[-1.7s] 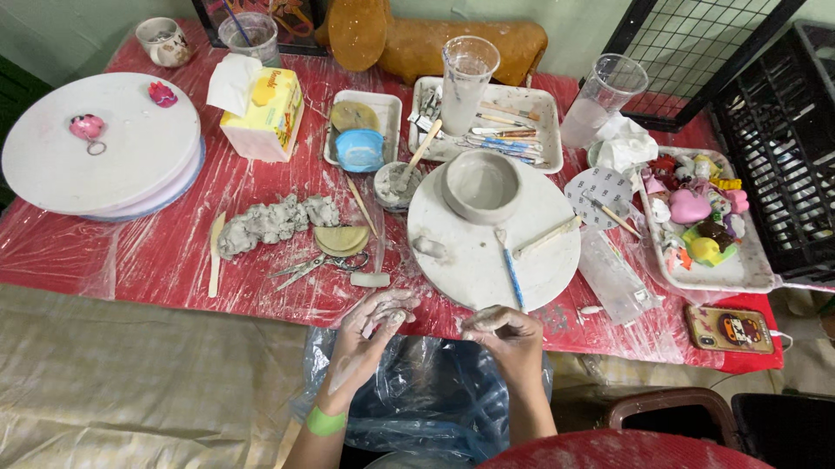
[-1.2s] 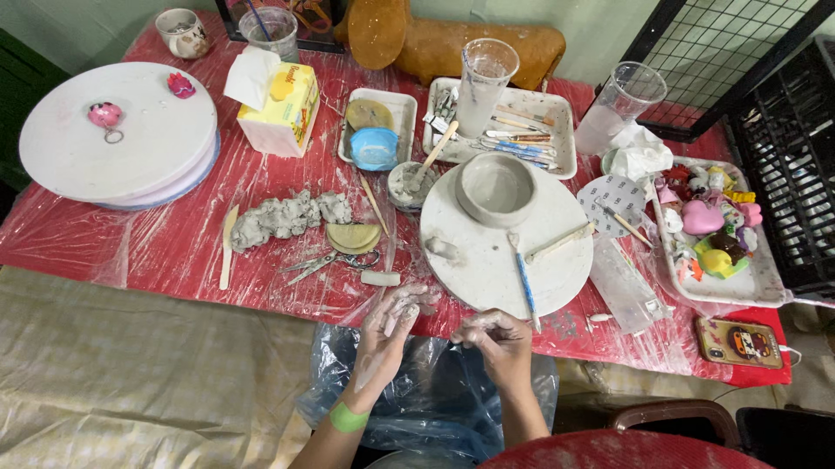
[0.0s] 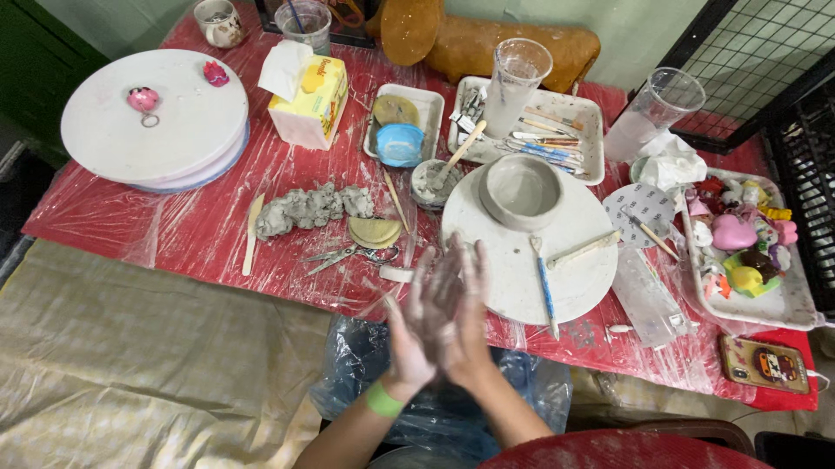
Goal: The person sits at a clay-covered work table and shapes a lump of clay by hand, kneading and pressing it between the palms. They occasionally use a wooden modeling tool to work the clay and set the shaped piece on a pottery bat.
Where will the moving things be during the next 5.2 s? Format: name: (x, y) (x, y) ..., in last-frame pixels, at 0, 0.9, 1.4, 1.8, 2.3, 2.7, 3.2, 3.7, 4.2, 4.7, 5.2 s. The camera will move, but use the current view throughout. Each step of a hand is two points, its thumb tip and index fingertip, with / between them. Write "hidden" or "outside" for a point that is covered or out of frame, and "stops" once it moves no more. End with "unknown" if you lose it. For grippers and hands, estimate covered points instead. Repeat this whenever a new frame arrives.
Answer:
small rolled clay piece: hidden (455, 298) (454, 301) (454, 303) (453, 305) (491, 302) (496, 302) (495, 311) (500, 313) (503, 320) (505, 324)
left hand: (382, 297)/(429, 253) (362, 276)/(425, 241) (383, 335)/(447, 267) (391, 309)/(456, 259) (404, 267)/(461, 232) (446, 292)/(454, 272) (492, 320)/(488, 302) (493, 327)/(487, 308) (501, 331)/(497, 314) (504, 335)/(497, 320) (502, 336)/(500, 325)
right hand: (447, 321)/(465, 256) (478, 278)/(461, 228) (417, 321)/(485, 246) (493, 273)/(527, 220) (455, 331)/(459, 308) (496, 310)/(492, 301) (505, 304)/(499, 304) (501, 320)/(500, 314) (512, 321)/(497, 316) (508, 325)/(503, 316) (510, 330)/(504, 321)

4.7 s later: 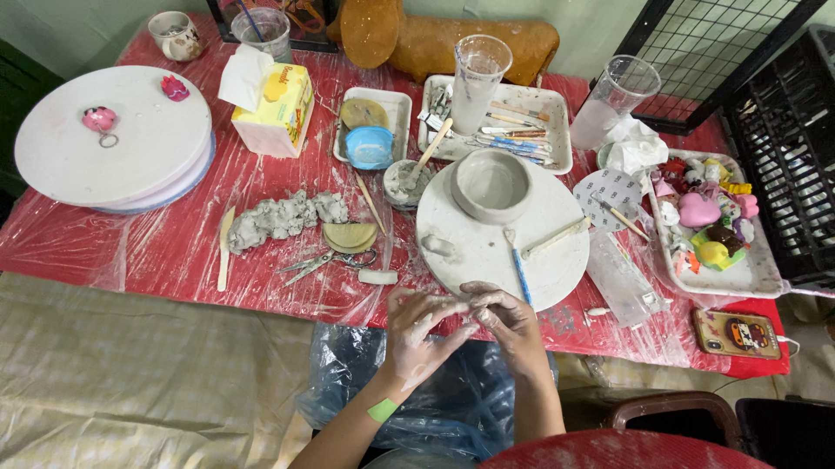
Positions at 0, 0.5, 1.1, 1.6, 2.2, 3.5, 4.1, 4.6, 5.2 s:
small rolled clay piece: (471, 309) (472, 313) (474, 313) (473, 314) (470, 313) (489, 267) (514, 278) (514, 264) (514, 246)
shaped gray clay lump: (438, 245) (438, 245) (438, 245) (438, 245) (438, 245) (450, 250) (440, 273) (364, 265) (327, 262)
left hand: (471, 324)/(462, 310) (468, 324)/(465, 313) (465, 319)/(461, 308) (466, 323)/(464, 315) (461, 317)/(457, 315) (456, 267)/(456, 239) (446, 283)/(441, 259) (380, 285)/(370, 261) (355, 288)/(342, 267)
right hand: (478, 313)/(472, 306) (480, 318)/(474, 310) (477, 316)/(473, 308) (482, 313)/(473, 311) (479, 312)/(473, 298) (481, 271)/(488, 260) (494, 276)/(497, 264) (479, 66)/(482, 56) (523, 58)/(536, 47)

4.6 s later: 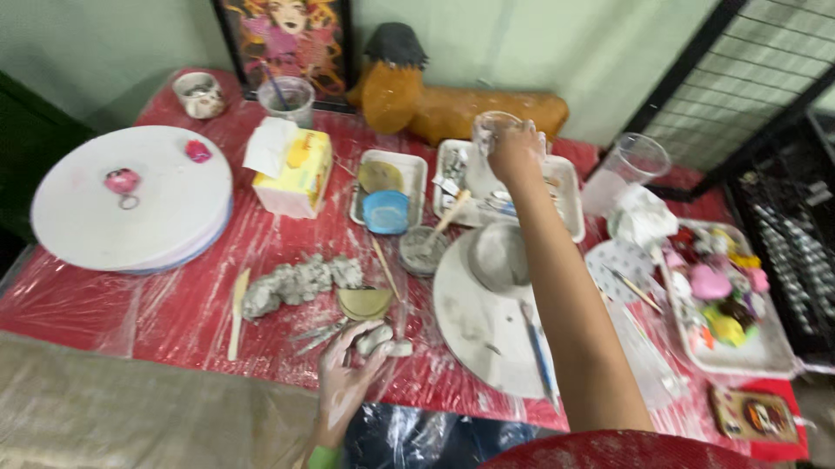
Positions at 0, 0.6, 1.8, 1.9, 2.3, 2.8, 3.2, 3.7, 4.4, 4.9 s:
small rolled clay piece: (525, 343) (525, 325) (525, 325) (525, 325) (525, 325) (525, 325) (525, 325) (525, 325) (525, 325) (494, 358)
shaped gray clay lump: (373, 340) (341, 340) (359, 310) (364, 296) (378, 294) (377, 299) (379, 299) (378, 304) (370, 332) (353, 363)
thin dark blue paintbrush: hidden (490, 128) (448, 218) (448, 225) (450, 257) (451, 263) (474, 246) (446, 268) (503, 118) (476, 152)
left hand: (385, 347)/(376, 323) (359, 349)/(347, 326) (378, 316)/(365, 295) (383, 303)/(368, 282) (398, 303)/(383, 281) (398, 307)/(382, 286) (399, 308)/(384, 288) (400, 314)/(385, 289) (392, 340)/(377, 312) (365, 376)/(360, 347)
right hand: (490, 133)/(492, 123) (535, 136)/(547, 128) (477, 224)/(469, 220) (495, 226)/(486, 220) (520, 258)/(511, 247) (516, 262)/(507, 254) (547, 250)/(544, 243) (511, 268)/(507, 261) (536, 107)/(541, 100) (491, 350)/(492, 334)

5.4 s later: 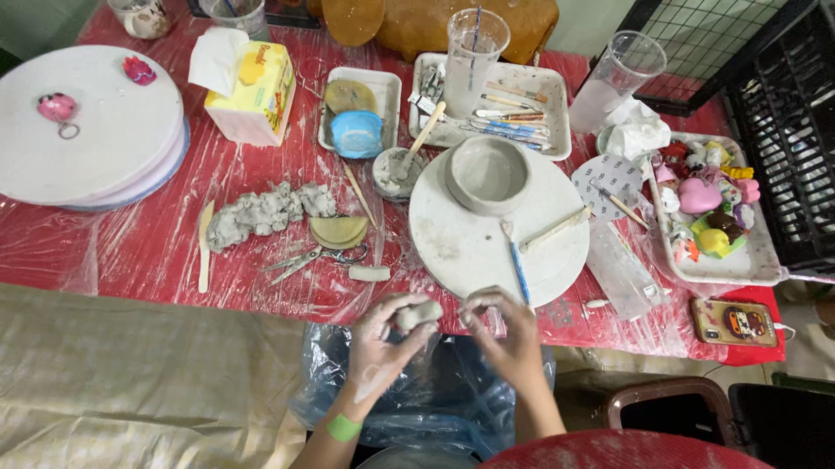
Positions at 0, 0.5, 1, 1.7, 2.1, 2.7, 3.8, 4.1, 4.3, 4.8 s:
small rolled clay piece: (467, 314) (467, 322) (469, 325) (469, 329) (468, 326) (475, 330) (475, 326) hidden hidden hidden
shaped gray clay lump: (416, 315) (432, 332) (436, 333) (438, 334) (435, 331) (440, 331) (444, 327) (466, 288) (467, 282) (468, 280)
left hand: (433, 330)/(424, 300) (447, 343)/(438, 314) (449, 344)/(442, 313) (452, 346)/(445, 316) (449, 348)/(444, 317) (451, 350)/(448, 319) (454, 346)/(451, 315) (469, 300)/(465, 261) (471, 297)/(470, 265) (472, 294)/(466, 268)
right hand: (467, 311)/(467, 301) (473, 329)/(477, 315) (474, 334)/(476, 315) (476, 340)/(475, 318) (471, 336)/(471, 319) (477, 338)/(479, 320) (481, 335)/(478, 315) (511, 305)/(510, 282) (502, 300)/(505, 280) (492, 294)/(495, 278)

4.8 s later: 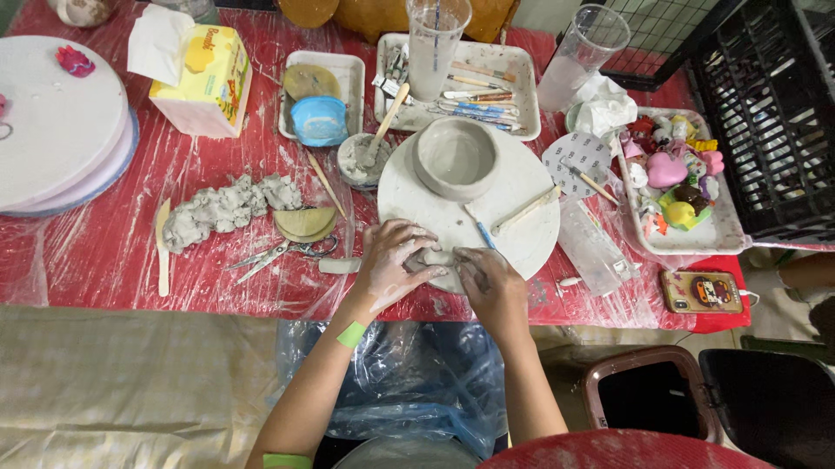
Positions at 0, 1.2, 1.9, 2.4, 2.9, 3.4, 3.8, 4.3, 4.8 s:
shaped gray clay lump: (437, 258) (441, 263) (443, 267) (444, 272) (445, 272) (444, 271) (440, 273) (437, 291) (440, 303)
left hand: (443, 272)/(435, 246) (445, 278)/(438, 251) (449, 278)/(437, 255) (452, 280)/(441, 261) (454, 282)/(444, 261) (451, 283)/(444, 260) (449, 285)/(439, 262) (441, 298)/(442, 287) (419, 297)/(448, 299)
right hand: (462, 271)/(464, 254) (467, 281)/(470, 249) (472, 277)/(473, 258) (471, 289)/(468, 268) (474, 289)/(469, 265) (467, 295)/(468, 269) (481, 297)/(491, 273) (462, 311)/(466, 290) (449, 324)/(460, 295)

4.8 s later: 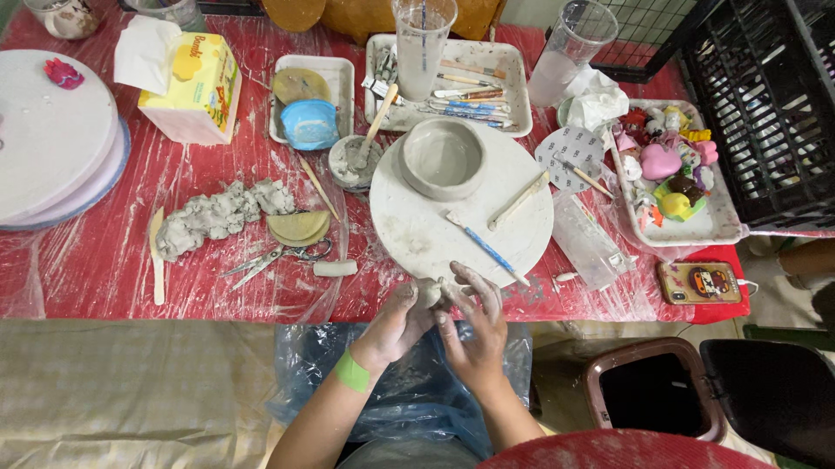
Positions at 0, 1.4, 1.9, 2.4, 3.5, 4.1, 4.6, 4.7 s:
shaped gray clay lump: (431, 293) (438, 308) (437, 301) (439, 285) (436, 279) (439, 273) stops
left hand: (410, 288)/(439, 289) (454, 320)/(436, 294) (449, 310)/(431, 288) (447, 296)/(433, 272) (442, 287)/(432, 264) (445, 282)/(434, 260) (448, 288)/(441, 260) (451, 289)/(441, 262)
right hand: (439, 313)/(449, 283) (469, 312)/(474, 290) (461, 301)/(468, 290) (461, 290)/(471, 280) (463, 286)/(474, 279) (466, 284)/(473, 265) stops

